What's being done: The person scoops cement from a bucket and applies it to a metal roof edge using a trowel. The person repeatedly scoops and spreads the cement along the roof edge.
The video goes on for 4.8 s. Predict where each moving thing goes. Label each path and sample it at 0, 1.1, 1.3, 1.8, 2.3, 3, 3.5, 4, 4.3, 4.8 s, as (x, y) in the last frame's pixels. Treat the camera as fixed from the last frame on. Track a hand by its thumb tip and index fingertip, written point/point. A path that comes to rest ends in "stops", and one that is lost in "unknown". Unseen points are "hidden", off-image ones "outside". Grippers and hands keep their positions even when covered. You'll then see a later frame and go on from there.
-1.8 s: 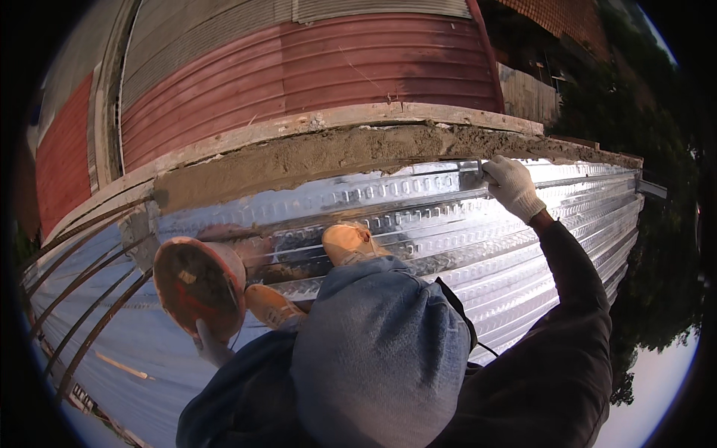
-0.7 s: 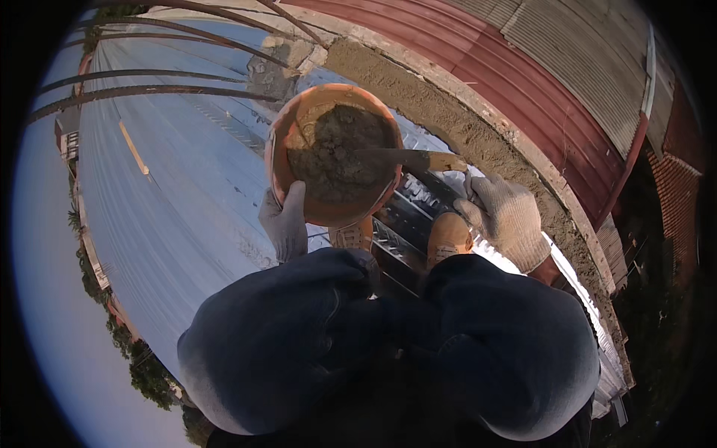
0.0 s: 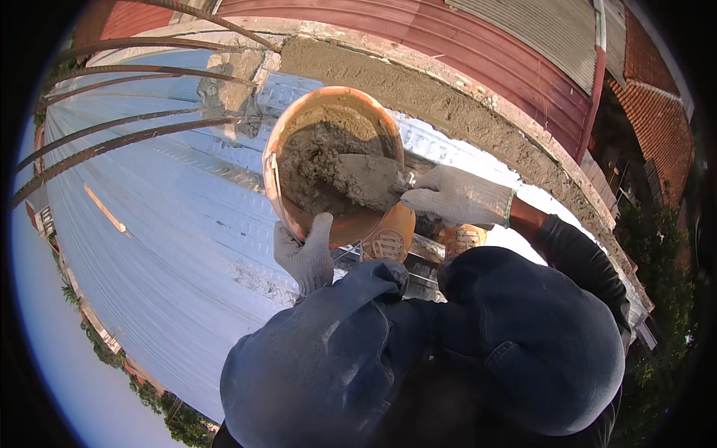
pointed metal trowel: (379, 181) (574, 208) (570, 210) (576, 227) (572, 220) (586, 244) (572, 227) (572, 198) (565, 206) (561, 203)
right hand: (408, 198)/(423, 208) (587, 241)/(590, 237) (581, 249)/(583, 244) (585, 266)/(586, 259) (586, 255)/(588, 251) (592, 281)/(594, 276) (578, 263)/(580, 260) (586, 231)/(587, 231) (581, 244)/(583, 241) (577, 241)/(581, 240)

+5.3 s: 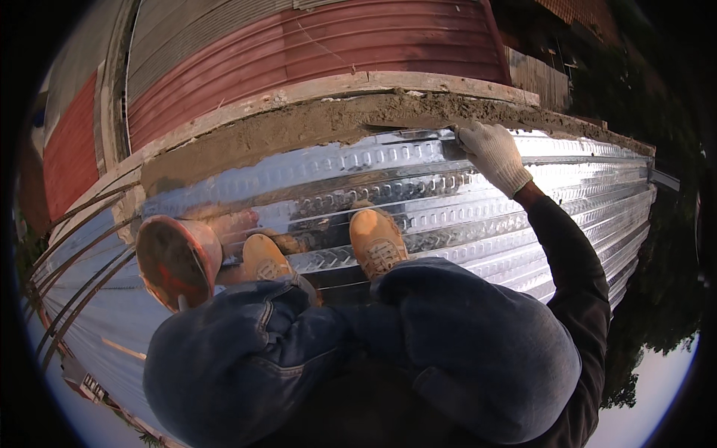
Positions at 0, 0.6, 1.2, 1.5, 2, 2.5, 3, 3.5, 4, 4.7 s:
pointed metal trowel: (419, 123) (403, 126) (379, 145) (401, 125) (454, 118) (507, 137) (458, 149) (486, 134) (477, 136) (340, 163)
right hand: (468, 146)/(471, 139) (448, 158)/(451, 150) (424, 177)/(424, 166) (445, 156)/(447, 150) (499, 132)/(491, 121) (538, 161)/(535, 154) (497, 180)/(498, 174) (513, 169)/(513, 165) (511, 168)/(512, 163) (386, 192)/(397, 175)

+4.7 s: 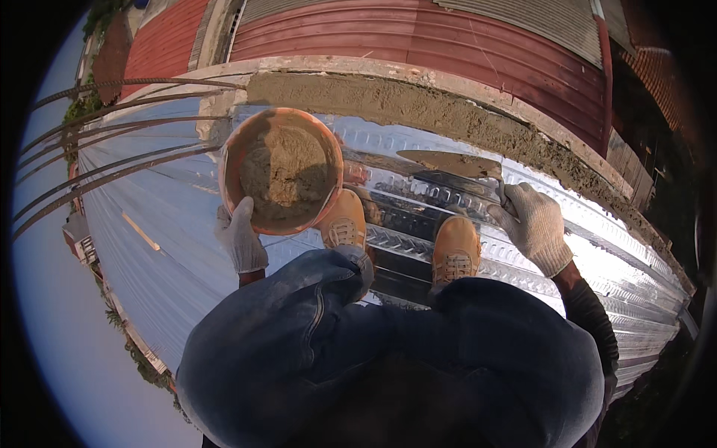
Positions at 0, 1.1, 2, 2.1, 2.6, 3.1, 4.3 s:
orange plastic bucket: (281, 171) (318, 187) (300, 186) stops
pointed metal trowel: (462, 166) (356, 193) (613, 197) (600, 194) (605, 207) (603, 200) (600, 207)
left hand: (244, 202)/(238, 197) (286, 200)/(282, 217) (246, 190)/(250, 187) (247, 189)/(250, 188) (252, 193)/(245, 187) (243, 193)/(237, 189) (246, 192)/(244, 188)
right hand: (491, 211)/(506, 201) (377, 204)/(399, 205) (605, 228)/(613, 232) (611, 230)/(618, 232) (607, 236)/(612, 238) (613, 225)/(616, 227) (613, 242)/(615, 240)

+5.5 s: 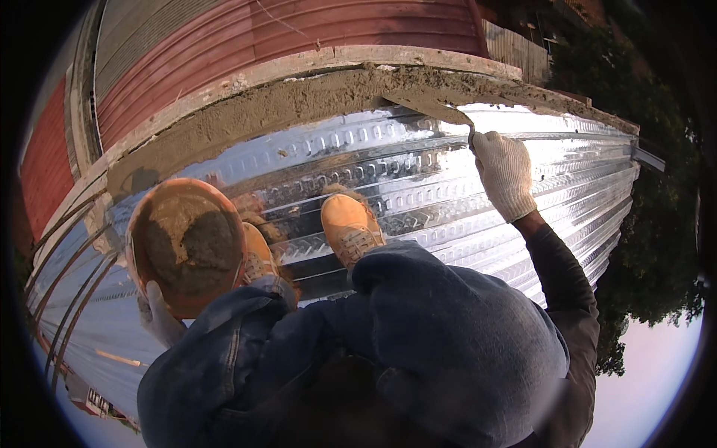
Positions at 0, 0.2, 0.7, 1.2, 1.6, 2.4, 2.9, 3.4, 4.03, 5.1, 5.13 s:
pointed metal trowel: (439, 111) (424, 111) (494, 111) (520, 116) (471, 124) (368, 137) (366, 97) (417, 60) (416, 94) (489, 113) (491, 113)
right hand: (480, 152)/(482, 144) (470, 145)/(469, 135) (529, 142)/(523, 134) (537, 166)/(538, 161) (471, 183)/(480, 175) (408, 183)/(418, 166) (409, 142)/(422, 131) (458, 99)/(465, 89) (438, 151)/(444, 150) (516, 159)/(520, 151) (516, 156)/(519, 148)

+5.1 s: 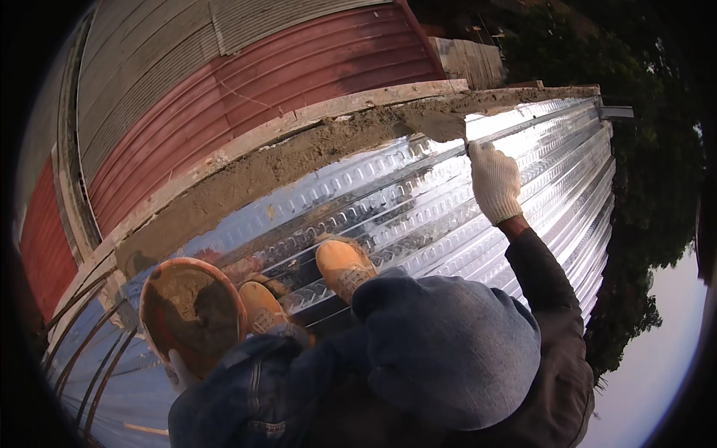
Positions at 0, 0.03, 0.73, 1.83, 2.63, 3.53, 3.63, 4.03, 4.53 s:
orange plastic bucket: hidden hidden (195, 313) (204, 316) (211, 313) (213, 319) (213, 318) (210, 318) (204, 309)
pointed metal trowel: (441, 127) (444, 126) (434, 134) (300, 193) (275, 190) (259, 201) (256, 201) (250, 201) (240, 196)
right hand: (478, 160)/(479, 151) (478, 157)/(478, 148) (463, 176)/(466, 170) (344, 239)/(342, 222) (315, 235)/(315, 219) (295, 237)/(290, 228) (290, 238)/(286, 229) (289, 237)/(286, 228) (287, 229)/(283, 213)

